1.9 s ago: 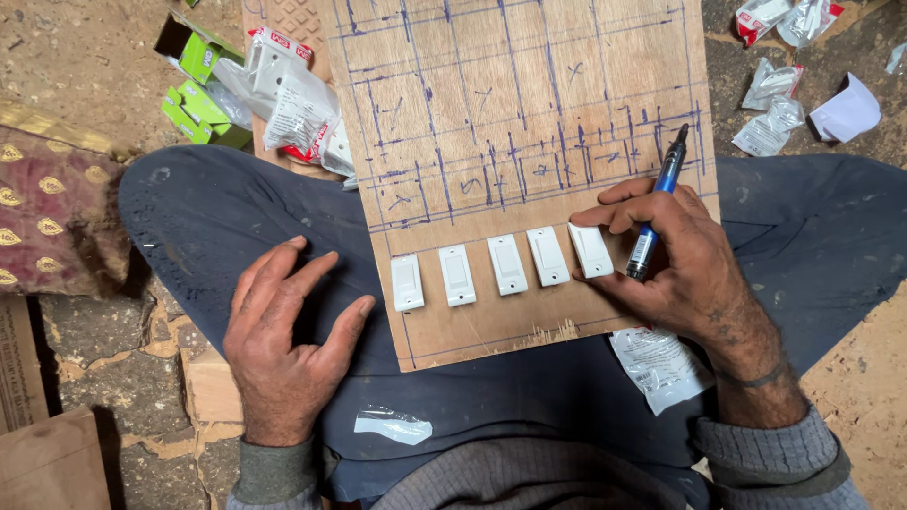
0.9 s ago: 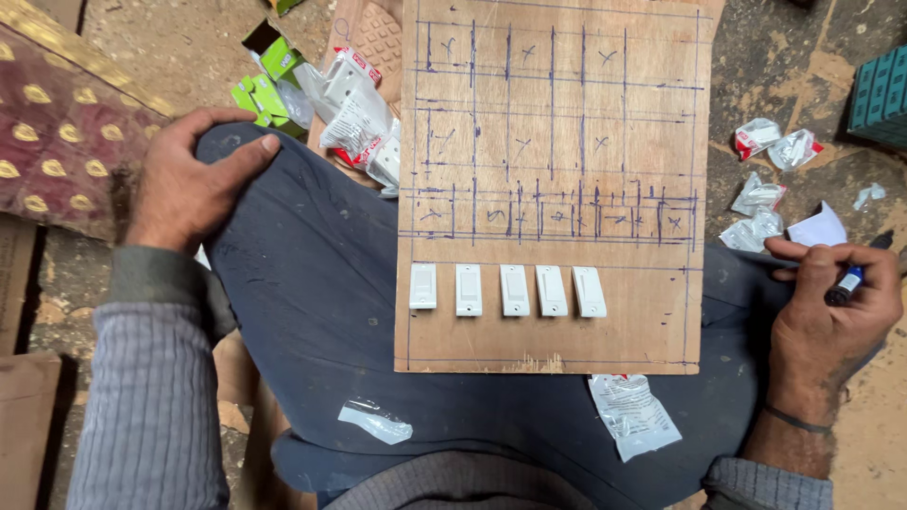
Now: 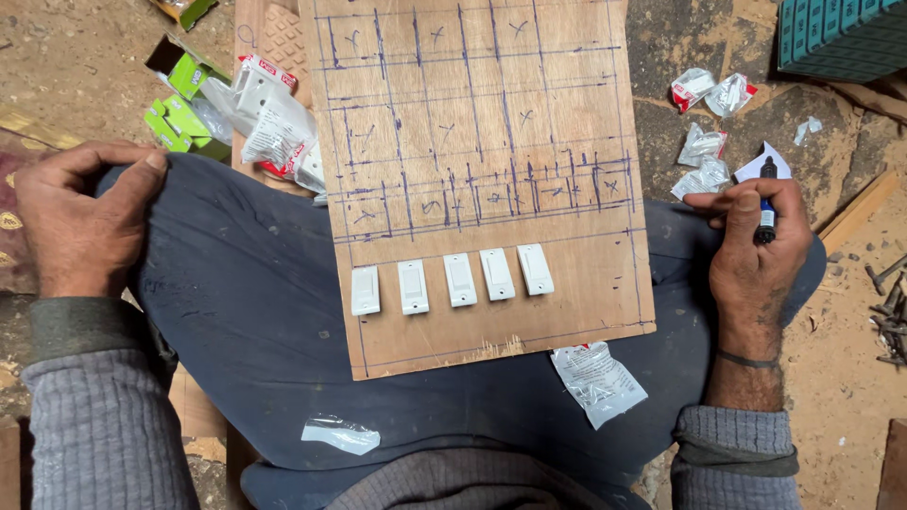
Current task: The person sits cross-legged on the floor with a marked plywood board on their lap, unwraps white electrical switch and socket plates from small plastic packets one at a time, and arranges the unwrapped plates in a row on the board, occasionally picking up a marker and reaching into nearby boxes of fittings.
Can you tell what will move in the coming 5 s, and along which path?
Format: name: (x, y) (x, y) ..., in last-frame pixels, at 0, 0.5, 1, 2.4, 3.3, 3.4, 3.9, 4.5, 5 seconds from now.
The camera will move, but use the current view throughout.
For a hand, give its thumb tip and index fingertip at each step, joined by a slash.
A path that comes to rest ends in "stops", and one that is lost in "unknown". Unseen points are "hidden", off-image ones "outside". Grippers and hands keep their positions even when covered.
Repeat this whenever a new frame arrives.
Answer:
blue and black marker pen: (767, 201) (765, 203) (766, 202) (758, 206) (758, 204) (758, 204) (758, 203) (747, 204) (728, 203)
left hand: (157, 161)/(153, 154) (151, 162)/(150, 157) (152, 163)/(149, 158) (143, 165)/(146, 155) (140, 169)/(146, 153) (137, 169)/(146, 152) (140, 171)/(146, 153) (154, 177)/(142, 158) (147, 166)/(149, 160)
right hand: (743, 188)/(731, 205) (744, 200)/(729, 206) (748, 200)/(731, 205) (733, 201)/(727, 201) (735, 208)/(725, 211) (736, 209)/(724, 211) (732, 208)/(723, 206) (718, 186)/(716, 201) (690, 199)/(690, 201)

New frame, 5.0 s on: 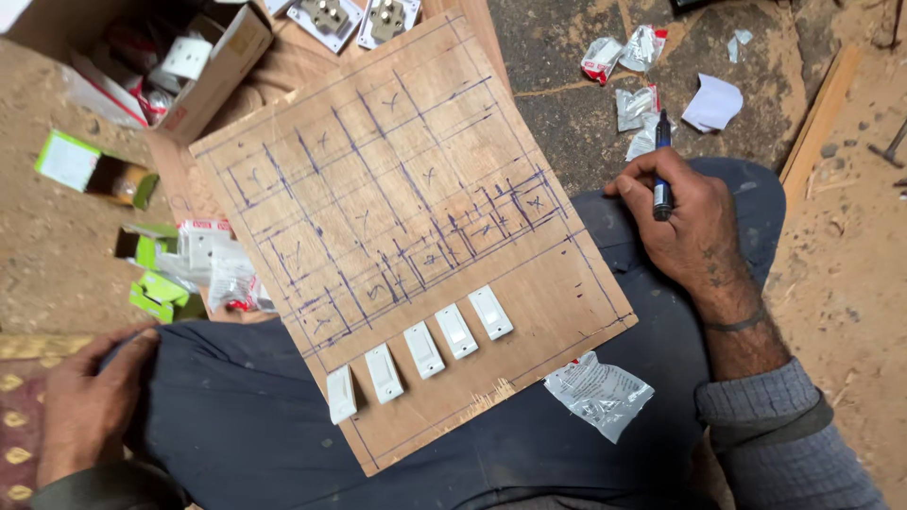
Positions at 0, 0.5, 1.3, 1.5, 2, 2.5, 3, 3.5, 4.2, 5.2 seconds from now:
left hand: (149, 339)/(151, 331) (145, 328)/(143, 338) (139, 353)/(101, 361) (137, 358)/(100, 358) (132, 358)/(9, 365) (140, 359)/(94, 350) (129, 357)/(114, 347) (152, 333)/(144, 321) (290, 310)/(263, 267) (233, 51)/(212, 17)

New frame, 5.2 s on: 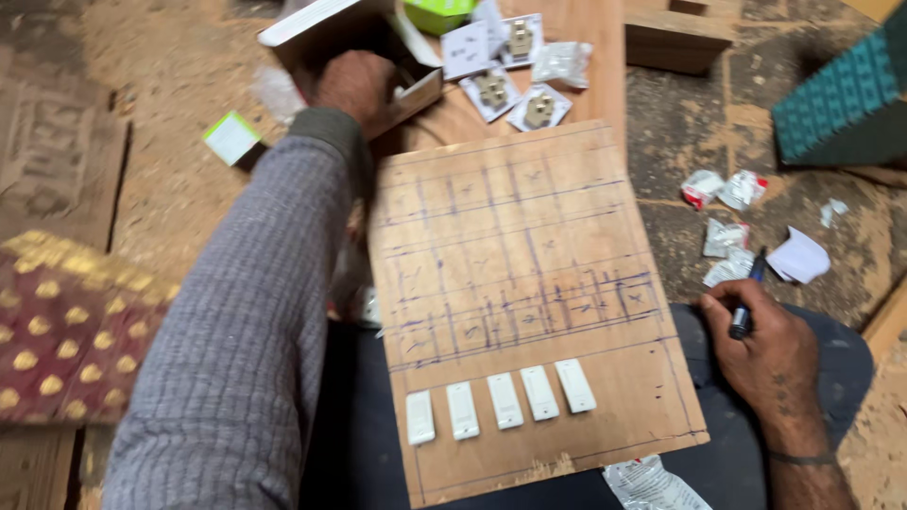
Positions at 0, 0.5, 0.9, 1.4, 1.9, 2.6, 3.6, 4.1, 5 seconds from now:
white socket plate: hidden (380, 57) (574, 154) (570, 173) (568, 162) (571, 154) (587, 172) (589, 168) (588, 165)
left hand: (405, 102)/(399, 73) (408, 89)/(400, 49) (596, 174)/(553, 153) (573, 164)/(570, 157) (571, 138)/(568, 146) (569, 153)/(564, 139) (570, 201)/(574, 168) (577, 186)/(564, 166) (585, 180)/(598, 139)

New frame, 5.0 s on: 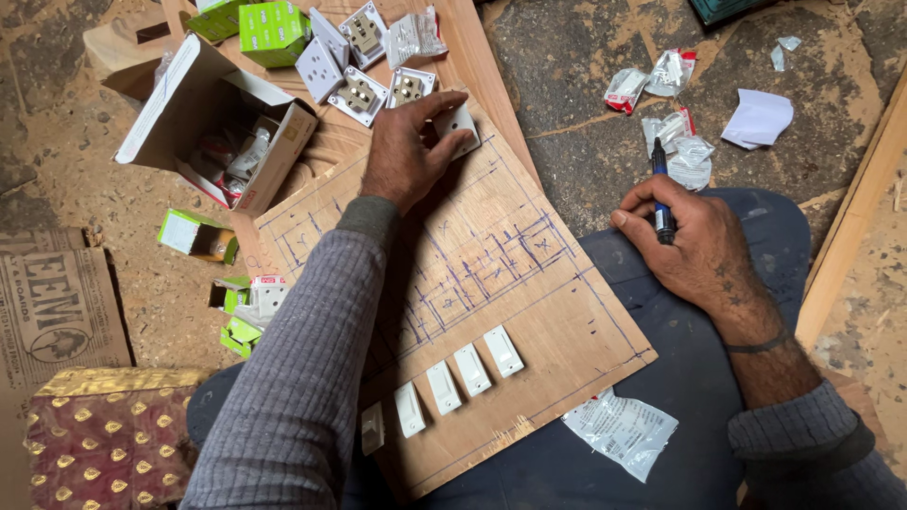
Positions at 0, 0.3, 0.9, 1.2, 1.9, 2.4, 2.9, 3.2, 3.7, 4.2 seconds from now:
left hand: (469, 139)/(463, 96) (469, 133)/(459, 95) (450, 105)/(451, 98) (447, 105)/(451, 93) (426, 108)/(423, 85) (199, 294)/(201, 275) (289, 309)/(288, 291) stops
right hand: (617, 218)/(626, 209) (617, 219)/(625, 210) (617, 219)/(626, 210) (618, 218)/(627, 209) (620, 217)/(627, 207) (623, 214)/(629, 207) (627, 214)/(638, 206) (630, 211)/(642, 203) stops

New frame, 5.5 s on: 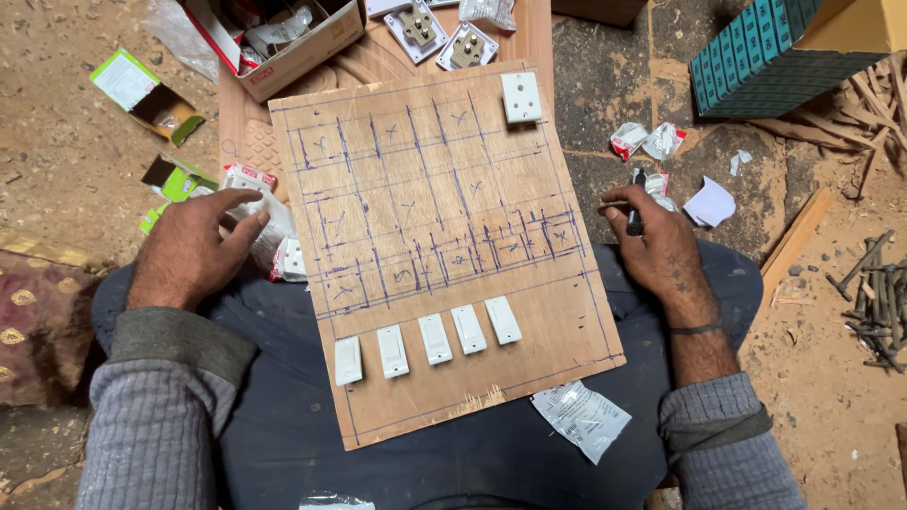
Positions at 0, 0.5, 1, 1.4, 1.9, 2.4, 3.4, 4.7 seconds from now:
blue and black marker pen: (636, 203) (632, 205) (634, 203) (642, 193) (585, 43) (541, 36) (548, 33) (678, 161)
left hand: (263, 219)/(254, 196) (261, 219)/(253, 196) (257, 211)/(251, 186) (258, 209)/(254, 184) (257, 200)/(253, 179) (256, 195)/(254, 178) (257, 195)/(254, 179) (292, 258)/(282, 212)
right hand: (609, 212)/(610, 198) (604, 218)/(602, 202) (604, 218)/(606, 202) (608, 211)/(609, 189) (542, 139)/(539, 61) (519, 128)/(513, 64) (529, 136)/(516, 58) (619, 173)/(637, 163)

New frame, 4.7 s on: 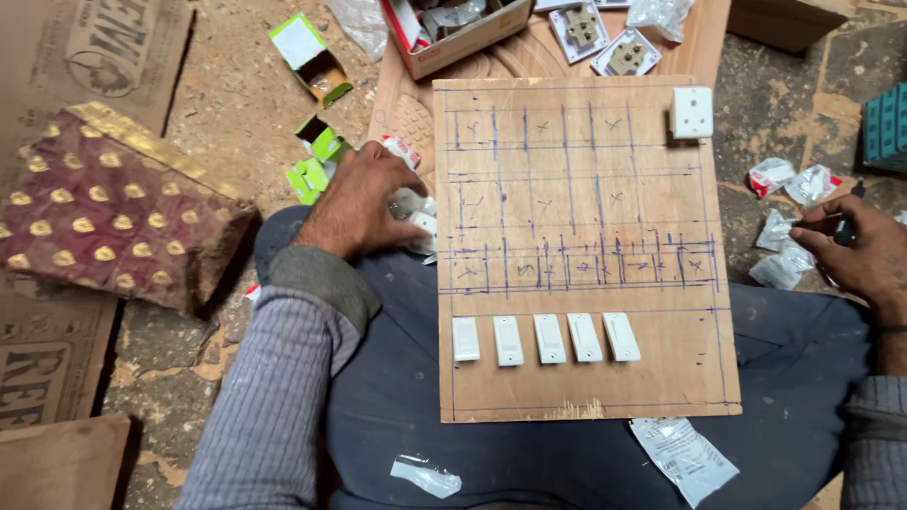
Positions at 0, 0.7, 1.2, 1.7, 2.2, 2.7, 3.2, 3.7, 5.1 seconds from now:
blue and black marker pen: (849, 215) (818, 181) (756, 143) (672, 90) (699, 154) (864, 178) (874, 220) (806, 234) (640, 67)
white socket plate: (693, 112) (693, 112) (693, 112) (693, 112) (693, 112) (693, 112) (693, 112) (693, 112) (611, 118)
white socket plate in clear plastic packet: (421, 228) (381, 185) (437, 136) (391, 128) (394, 129) (383, 132) (391, 156) (402, 176) (395, 164)
left hand: (415, 232)/(414, 187) (382, 213)/(366, 166) (439, 163)/(413, 132) (402, 149)/(374, 129) (406, 151)/(376, 130) (400, 148)/(367, 108) (402, 167)/(376, 135) (420, 184)/(381, 159) (422, 167)/(393, 158)
right hand: (768, 215)/(794, 207) (729, 231)/(751, 203) (680, 217)/(699, 165) (658, 199)/(653, 115) (696, 197)/(674, 186) (722, 193)/(762, 180) (832, 203)/(829, 207) (766, 222)/(773, 215) (618, 128)/(634, 100)

